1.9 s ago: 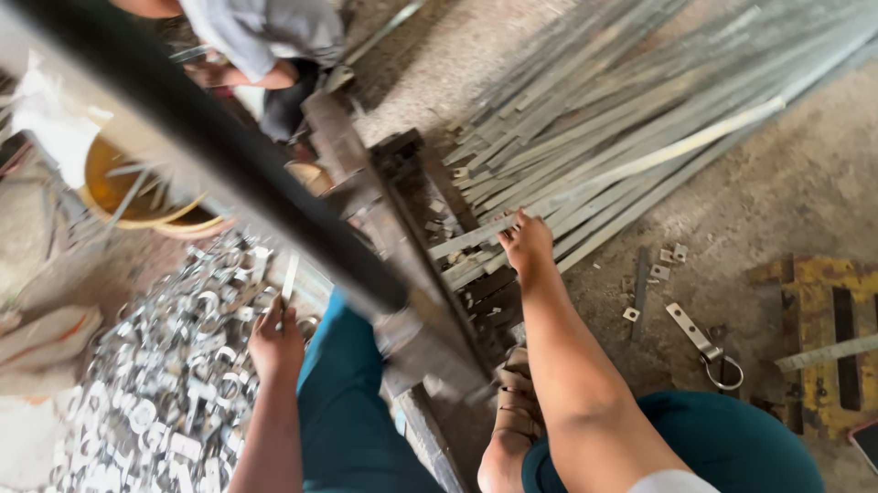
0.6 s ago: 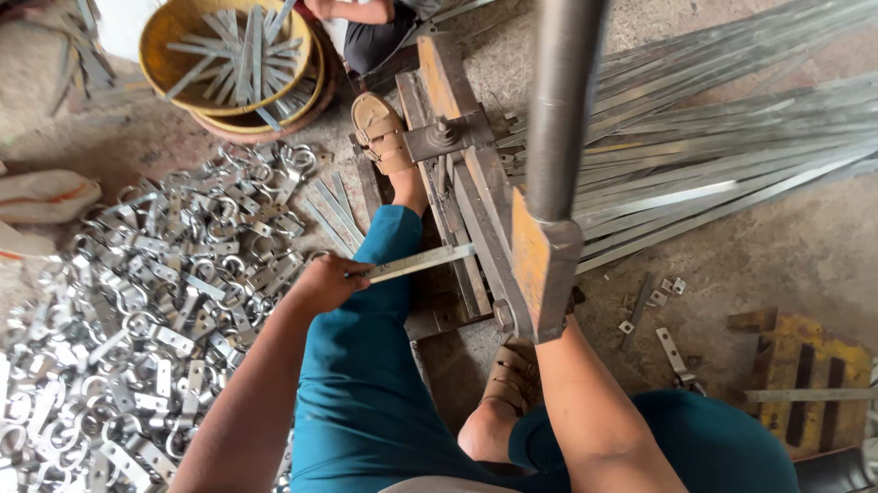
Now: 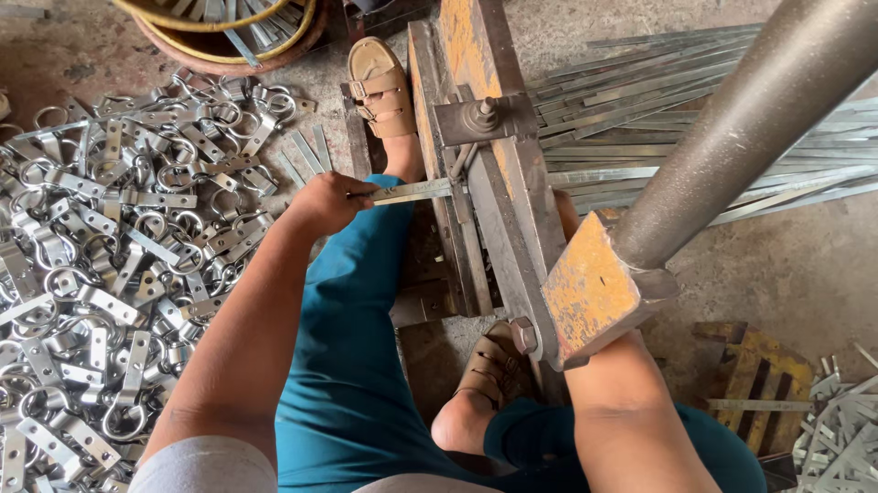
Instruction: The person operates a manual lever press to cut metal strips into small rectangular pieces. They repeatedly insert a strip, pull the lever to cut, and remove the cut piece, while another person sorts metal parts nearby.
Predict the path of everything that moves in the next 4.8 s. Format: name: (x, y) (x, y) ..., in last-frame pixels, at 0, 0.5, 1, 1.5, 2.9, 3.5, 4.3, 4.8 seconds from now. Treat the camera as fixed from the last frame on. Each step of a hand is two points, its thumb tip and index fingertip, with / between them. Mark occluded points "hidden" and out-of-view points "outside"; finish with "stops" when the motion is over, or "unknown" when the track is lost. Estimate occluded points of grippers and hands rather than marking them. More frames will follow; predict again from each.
steel press lever handle: (713, 171) (735, 137) outside (780, 461) (735, 161) (771, 146) stops
short metal template strip with holes: (402, 193) (399, 191) (403, 199) (336, 188) (269, 122) (369, 189) (362, 192) (337, 174)
flat galvanized metal strip: (556, 178) (568, 182) (578, 182) hidden hidden (603, 238) (610, 238) (589, 233)
left hand: (369, 205)/(374, 189) (369, 202)/(373, 185) (373, 215)/(376, 197) (320, 211)/(321, 202) (283, 173)/(278, 166) (343, 217)/(337, 200) (339, 218)/(333, 207) (314, 223)/(306, 207)
right hand: (530, 172)/(526, 172) (664, 166)/(683, 115) (749, 470)/(804, 477) (756, 411)/(782, 422) (728, 224)/(694, 178) (590, 243)/(581, 245) (577, 212)/(575, 211) (594, 218)/(601, 214)

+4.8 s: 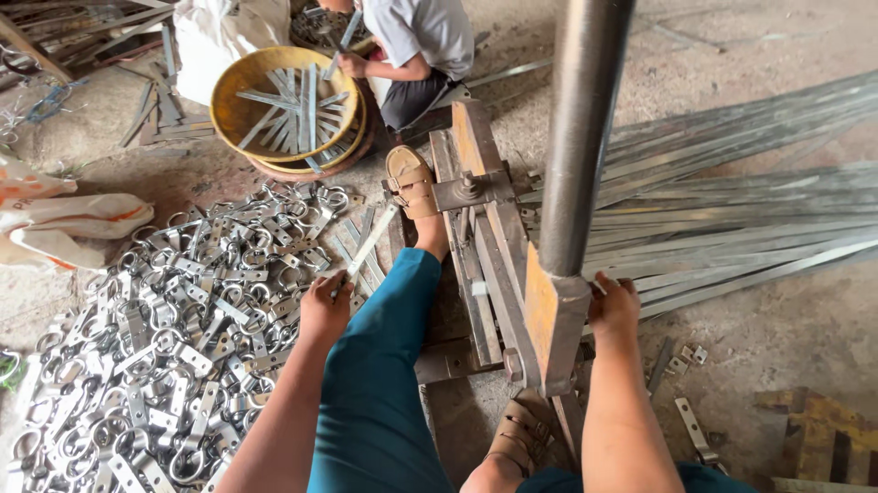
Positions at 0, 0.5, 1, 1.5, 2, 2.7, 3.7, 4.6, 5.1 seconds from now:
steel press lever handle: (576, 171) (576, 171) (576, 171) (576, 171) (583, 183) (734, 481) (592, 211) (581, 210) (581, 210)
short metal template strip with holes: (368, 244) (432, 296) (438, 319) (429, 280) (431, 260) (432, 259) (347, 236) (352, 233) (392, 259)
flat galvanized metal strip: (598, 288) (475, 293) (483, 310) (466, 270) (463, 255) (462, 252) hidden hidden (568, 297)
left hand: (348, 283)/(343, 271) (381, 306)/(393, 294) (397, 334)/(402, 319) (396, 290)/(402, 280) (400, 268)/(405, 258) (403, 271)/(408, 261) (340, 264)/(339, 261) (354, 278)/(342, 261) (365, 297)/(361, 282)
right hand: (598, 273)/(609, 270) (564, 269)/(579, 255) (542, 295)/(540, 284) (550, 267)/(542, 261) (616, 195)/(592, 167) (662, 413)/(683, 405) (580, 215)/(595, 222) (605, 311)/(603, 313) (574, 368)/(574, 372)

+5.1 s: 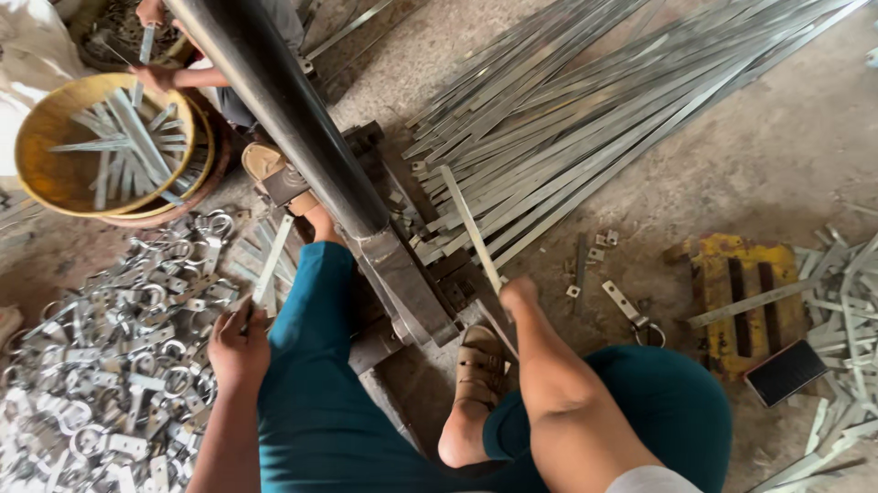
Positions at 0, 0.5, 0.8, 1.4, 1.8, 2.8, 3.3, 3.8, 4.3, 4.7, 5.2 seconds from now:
steel press lever handle: (302, 137) (302, 137) (302, 137) (302, 137) (302, 137) (376, 154) (548, 395) (462, 256) (345, 139) (339, 149) (321, 180)
short metal template strip with holes: (272, 263) (277, 280) (319, 306) (350, 329) (341, 311) (315, 250) (320, 267) (228, 273) (199, 254) (173, 257) (280, 253)
flat galvanized metal strip: (471, 230) (478, 215) (483, 266) (395, 307) (376, 291) (343, 233) (343, 243) hidden hidden hidden hidden
left hand: (257, 312)/(248, 299) (245, 326)/(241, 310) (269, 343)/(274, 322) (313, 356)/(315, 335) (303, 340)/(304, 325) (287, 271)/(288, 259) (294, 294)/(296, 285) (234, 301)/(240, 303) (222, 283)/(212, 284) (198, 283)/(203, 281) (267, 291)/(262, 283)
right hand: (497, 294)/(499, 297) (542, 220)/(558, 228) (511, 238)/(525, 244) (428, 230)/(422, 242) (443, 199)/(427, 205) (369, 225)/(377, 196) (496, 362)/(498, 358) (436, 254)/(445, 256) (340, 174)/(346, 173) (323, 179)/(335, 174) (481, 140)/(478, 149)

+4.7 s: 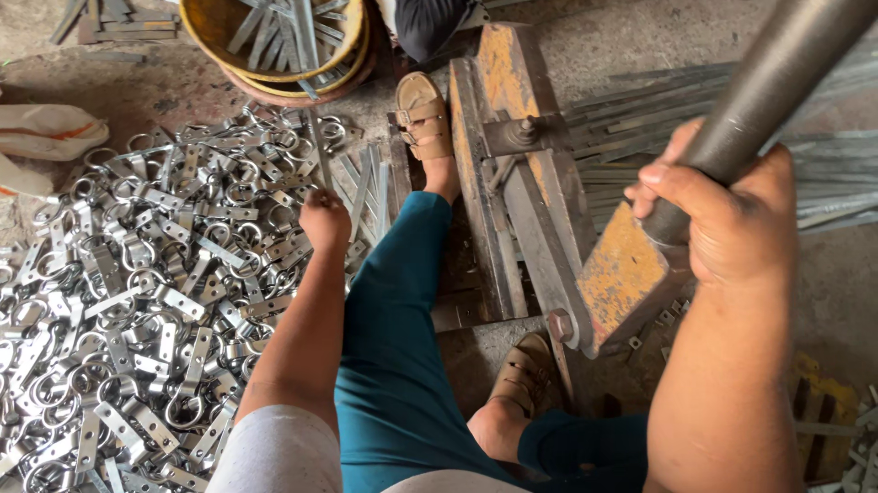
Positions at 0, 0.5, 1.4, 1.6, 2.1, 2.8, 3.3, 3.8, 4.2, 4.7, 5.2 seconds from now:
steel press lever handle: (720, 151) (739, 142) stops
short metal template strip with holes: (320, 151) (411, 191) hidden hidden (380, 209) (379, 181) (378, 155) (471, 214) (458, 214) (473, 243) (453, 228)
long galvanized metal strip: hidden hidden hidden hidden (783, 209) (799, 201) (770, 201) (727, 196) (743, 203) (756, 202) (752, 184)
left hand: (331, 186)/(333, 185) (386, 221)/(383, 212) (380, 220)/(362, 212) (380, 222)/(363, 214) (377, 228)/(362, 218) (382, 220)/(369, 210) (371, 205)/(360, 193) (413, 225)/(418, 215) (404, 224)/(413, 220) (425, 250)/(426, 242) (411, 237)/(420, 227)
right hand: (654, 167)/(671, 168) (699, 178)/(684, 184) (595, 266)/(591, 267) (602, 246)/(598, 246) (578, 224)/(609, 228) (624, 222)/(611, 224) (571, 217)/(561, 215) (567, 224)/(555, 220) (570, 223)/(557, 218) (574, 222)/(557, 216) (581, 221)/(563, 215)

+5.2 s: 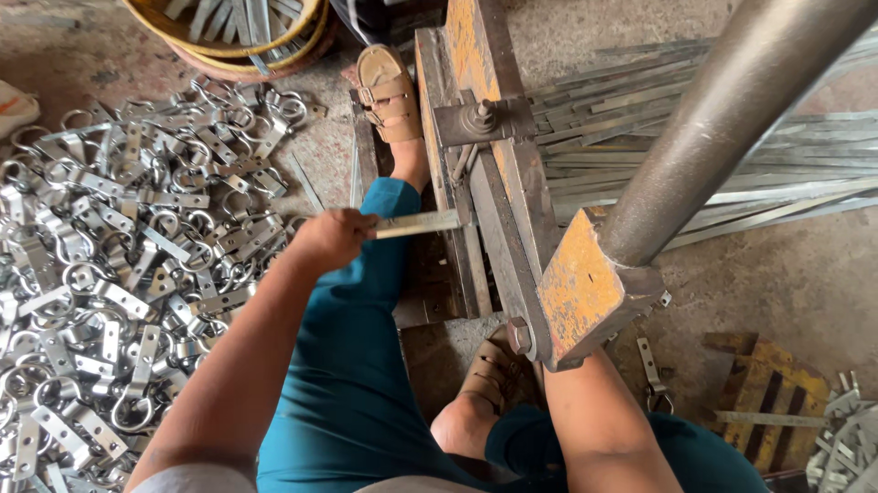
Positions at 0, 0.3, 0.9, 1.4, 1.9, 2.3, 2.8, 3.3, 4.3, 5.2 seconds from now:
steel press lever handle: (707, 157) (707, 157) (717, 134) outside outside outside outside (740, 247) (677, 202) (681, 202)
short metal template strip with holes: (412, 223) (412, 199) (410, 191) (413, 191) (418, 211) (420, 218) (333, 192) (252, 136) (327, 207) hidden
long galvanized metal strip: (720, 199) (613, 181) (569, 205) (709, 295) (698, 331) (669, 336) (669, 336) hidden hidden hidden
left hand: (365, 232)/(376, 221) (375, 203)/(378, 195) (376, 194)/(380, 185) (372, 197)/(383, 191) (384, 223)/(386, 229) (382, 235)/(386, 234) (332, 214)/(337, 215) (272, 183)/(279, 178) (332, 230)/(333, 229) (357, 240)/(350, 236)
right hand: (544, 221)/(528, 212) (554, 223)/(536, 213) (626, 193)/(656, 166) (696, 417)/(754, 417) (705, 445)/(746, 455) (703, 461)/(746, 473) (718, 434)/(739, 442) (651, 244)/(675, 247) (661, 192)/(686, 177) (668, 196)/(693, 181)

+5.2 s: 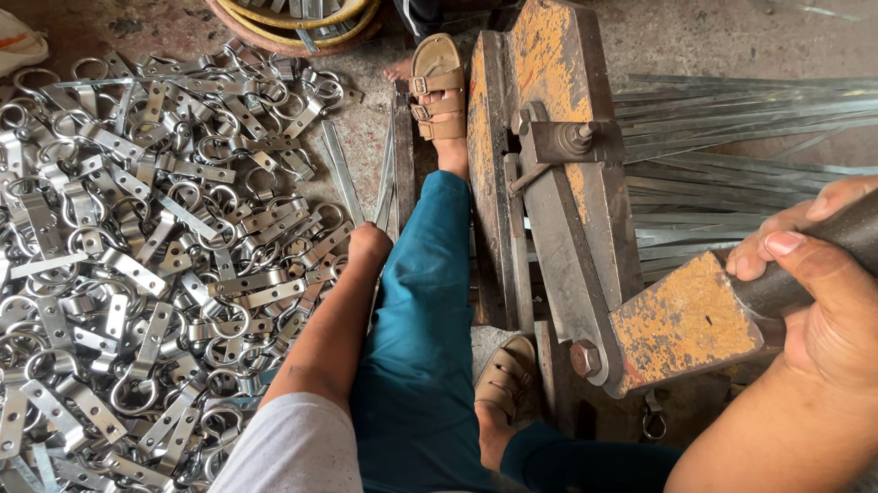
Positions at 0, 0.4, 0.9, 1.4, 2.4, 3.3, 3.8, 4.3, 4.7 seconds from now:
steel press lever handle: (809, 260) (798, 265) (800, 280) (806, 281) (802, 261) outside stops
short metal template strip with holes: hidden hidden hidden (379, 195) (346, 185) (418, 214) (415, 207) (409, 191) (477, 236)
long galvanized metal strip: hidden hidden hidden hidden hidden hidden (741, 257) (750, 247) (720, 269)
left hand: (385, 236)/(377, 232) (388, 236)/(378, 238) (390, 225)/(384, 225) (376, 222)/(371, 219) (376, 226)/(368, 226) (367, 252)/(374, 224) (375, 242)/(376, 220) (371, 237)/(368, 215) (410, 243)/(425, 234)
right hand: (782, 249)/(815, 239) (788, 261)/(816, 243) (801, 265)/(830, 247) (811, 263)/(837, 245) (793, 250)/(822, 231) (757, 216)/(731, 195) (614, 236)/(596, 241) (631, 227)/(621, 227) (570, 243)/(557, 244)

